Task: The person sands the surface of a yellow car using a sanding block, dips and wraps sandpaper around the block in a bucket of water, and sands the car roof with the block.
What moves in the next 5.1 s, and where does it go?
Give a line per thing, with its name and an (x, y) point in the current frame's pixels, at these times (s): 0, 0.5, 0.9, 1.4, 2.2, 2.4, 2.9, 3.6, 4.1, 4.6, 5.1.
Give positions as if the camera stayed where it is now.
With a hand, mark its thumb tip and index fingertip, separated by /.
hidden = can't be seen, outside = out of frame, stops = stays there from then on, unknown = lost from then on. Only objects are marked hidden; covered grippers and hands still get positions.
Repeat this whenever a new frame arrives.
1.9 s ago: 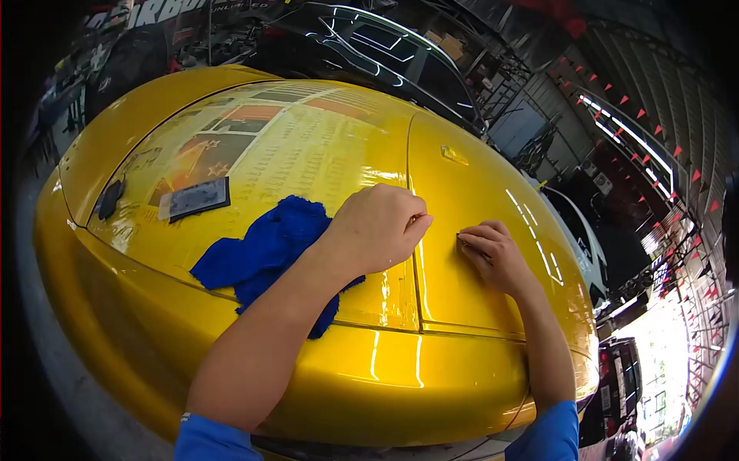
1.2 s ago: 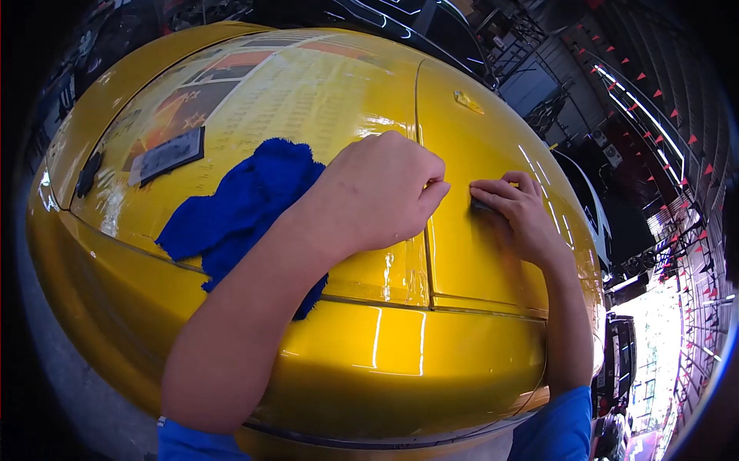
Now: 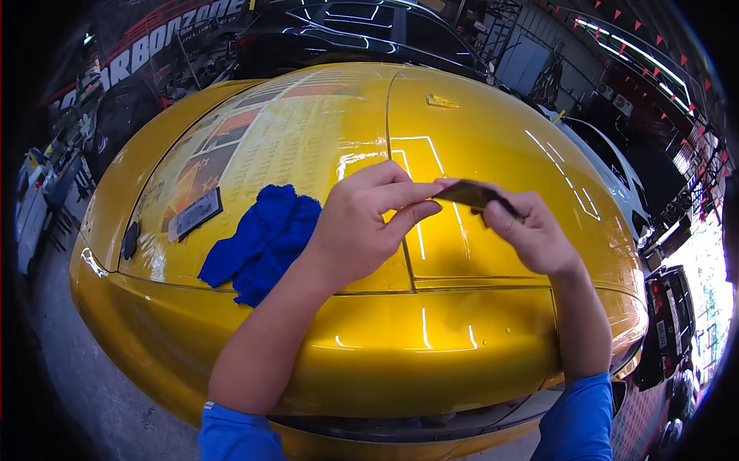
black sanding block with sandpaper: (473, 196) (461, 182) (454, 188) (456, 195) (455, 202) (453, 197) (451, 191) (450, 185) (453, 199) (520, 144) (473, 195)
left hand: (422, 209)/(424, 191) (391, 180)/(390, 174) (385, 181)/(385, 181) (390, 190)/(388, 192) (395, 191)/(392, 186) (396, 192)/(394, 188) (396, 192)/(395, 188) (398, 192)/(396, 187) (398, 190)/(395, 185) (416, 198)/(414, 187) (433, 202)/(423, 206)
right hand: (481, 211)/(456, 194) (470, 200)/(451, 186) (470, 199)/(453, 187) (476, 201)/(454, 187) (474, 213)/(455, 195) (471, 206)/(453, 190) (474, 201)/(459, 189) (470, 194)/(458, 181) (474, 207)/(460, 194) (525, 155)/(516, 147) (471, 219)/(457, 202)

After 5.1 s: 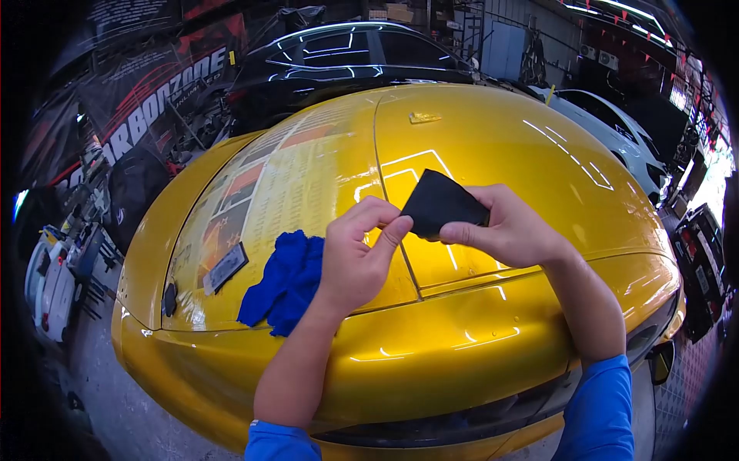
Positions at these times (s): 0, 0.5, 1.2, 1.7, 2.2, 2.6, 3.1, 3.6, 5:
black sanding block with sandpaper: (442, 206) (428, 205) (500, 166) (455, 165) (453, 179) (448, 182) (448, 176) (446, 173) (451, 182)
left hand: (407, 222)/(402, 226) (390, 217)/(387, 201) (388, 216)/(388, 188) (373, 211)/(377, 197) (380, 216)/(385, 204) (388, 219)/(396, 208) (389, 219)/(394, 209) (385, 219)/(390, 209) (381, 218)/(387, 209)
right hand: (442, 228)/(433, 215) (452, 178)/(427, 192) (490, 163)/(488, 151) (446, 174)/(452, 170) (444, 192)/(451, 182) (443, 196)/(449, 181) (439, 190)/(450, 180) (437, 185)/(451, 178) (437, 194)/(451, 186)

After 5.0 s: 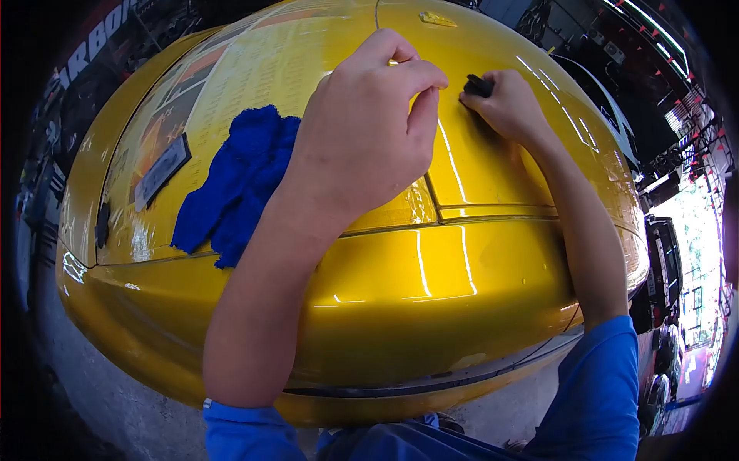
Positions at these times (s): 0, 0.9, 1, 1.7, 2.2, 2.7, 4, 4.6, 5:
black sanding block with sandpaper: (478, 86) (479, 93) (479, 91) (473, 82) (474, 90) (495, 83) (472, 87) (472, 91) (463, 84)
left hand: (420, 92)/(430, 83) (424, 98)/(427, 89) (423, 96)/(426, 88) (426, 104)/(432, 93) (435, 106)/(439, 99) (432, 110)/(438, 100) (430, 103)/(442, 97) (430, 106)/(440, 99) (432, 109)/(439, 101)
right hand: (460, 95)/(475, 93) (462, 98)/(477, 99) (463, 101)/(477, 102) (459, 89)/(473, 88) (465, 101)/(477, 98) (484, 89)/(488, 84) (463, 104)/(472, 98) (460, 104)/(469, 99) (455, 100)/(467, 97)

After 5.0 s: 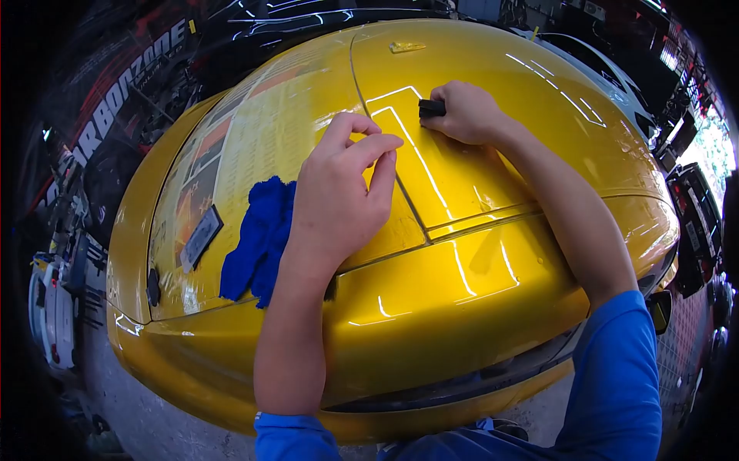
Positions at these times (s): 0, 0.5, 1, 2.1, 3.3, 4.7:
black sanding block with sandpaper: (432, 109) (435, 110) (433, 112) (436, 112) (442, 116) (445, 101)

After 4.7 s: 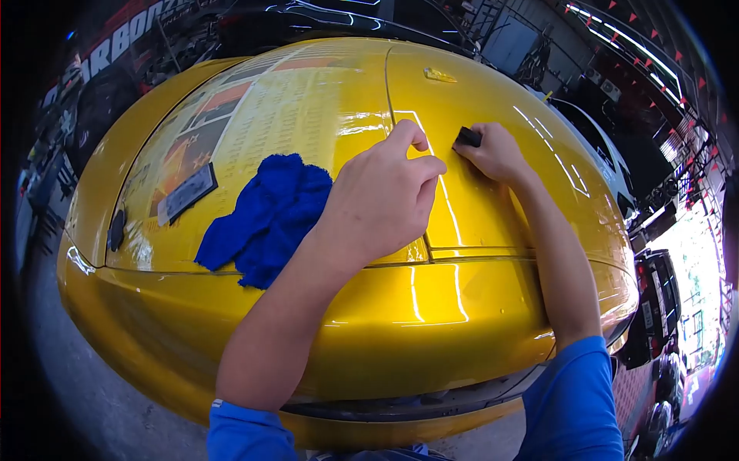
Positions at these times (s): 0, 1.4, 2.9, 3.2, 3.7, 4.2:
right hand: (456, 148)/(465, 147) (452, 155)/(461, 154) (447, 154)/(457, 150) (448, 154)/(457, 150) (450, 159)/(460, 153) (457, 164)/(464, 162)

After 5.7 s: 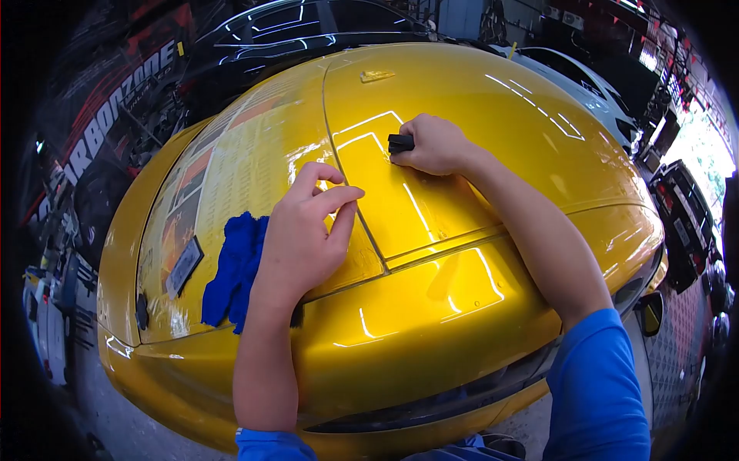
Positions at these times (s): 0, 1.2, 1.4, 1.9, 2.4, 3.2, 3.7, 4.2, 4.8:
black sanding block with sandpaper: (401, 144) (391, 134) (395, 139) (409, 147) (416, 149) (409, 126) (374, 143) (341, 186) (409, 146)
left hand: (348, 208)/(355, 200) (356, 213)/(360, 205) (352, 212)/(356, 203) (351, 210)/(356, 202) (351, 210)/(356, 201) (345, 211)/(351, 203) (340, 166)/(344, 174) (315, 169)/(341, 163) (302, 163)/(328, 175)
right hand: (397, 161)/(409, 151) (386, 151)/(399, 144) (389, 155)/(401, 147) (405, 165)/(414, 156) (408, 169)/(417, 160) (396, 143)/(407, 136) (352, 155)/(357, 142) (352, 225)/(300, 173) (420, 160)/(394, 142)

